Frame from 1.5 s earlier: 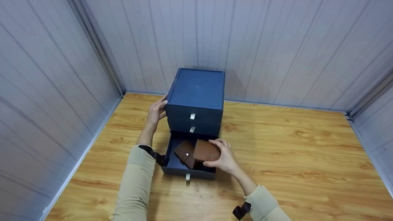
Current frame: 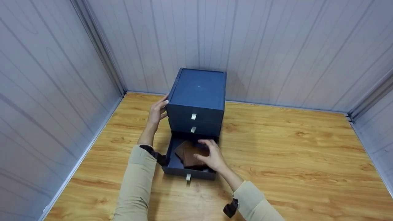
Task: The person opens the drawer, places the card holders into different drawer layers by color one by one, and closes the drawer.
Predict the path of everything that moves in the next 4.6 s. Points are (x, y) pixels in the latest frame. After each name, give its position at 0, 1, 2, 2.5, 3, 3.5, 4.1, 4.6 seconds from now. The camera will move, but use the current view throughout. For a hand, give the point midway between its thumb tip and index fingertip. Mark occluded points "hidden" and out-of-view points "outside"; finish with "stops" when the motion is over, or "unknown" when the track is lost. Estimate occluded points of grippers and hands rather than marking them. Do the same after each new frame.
blue plastic drawer with pull tab: (189, 172) (189, 172) (189, 172) (189, 172) (189, 172) (189, 172) (188, 168) (189, 160)
right hand: (194, 147) (191, 162) (184, 183) (185, 185) (184, 183) (184, 181) (183, 176) (184, 167)

